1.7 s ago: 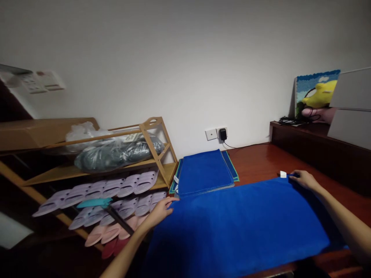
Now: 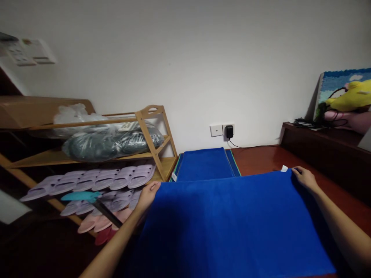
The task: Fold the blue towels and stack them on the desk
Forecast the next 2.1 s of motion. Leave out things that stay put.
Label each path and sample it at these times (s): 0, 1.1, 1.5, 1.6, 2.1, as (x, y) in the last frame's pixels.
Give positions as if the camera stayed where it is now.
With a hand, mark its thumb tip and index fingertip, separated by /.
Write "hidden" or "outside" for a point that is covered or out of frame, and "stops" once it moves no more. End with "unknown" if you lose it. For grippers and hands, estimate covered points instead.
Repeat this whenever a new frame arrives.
left hand: (162, 183)/(161, 187) (175, 205)/(174, 190) (172, 233)/(175, 208) (168, 256)/(172, 225) (159, 263)/(162, 232)
right hand: (293, 170)/(291, 171) (277, 178)/(275, 172) (271, 202)/(265, 185) (265, 239)/(255, 211) outside/(266, 242)

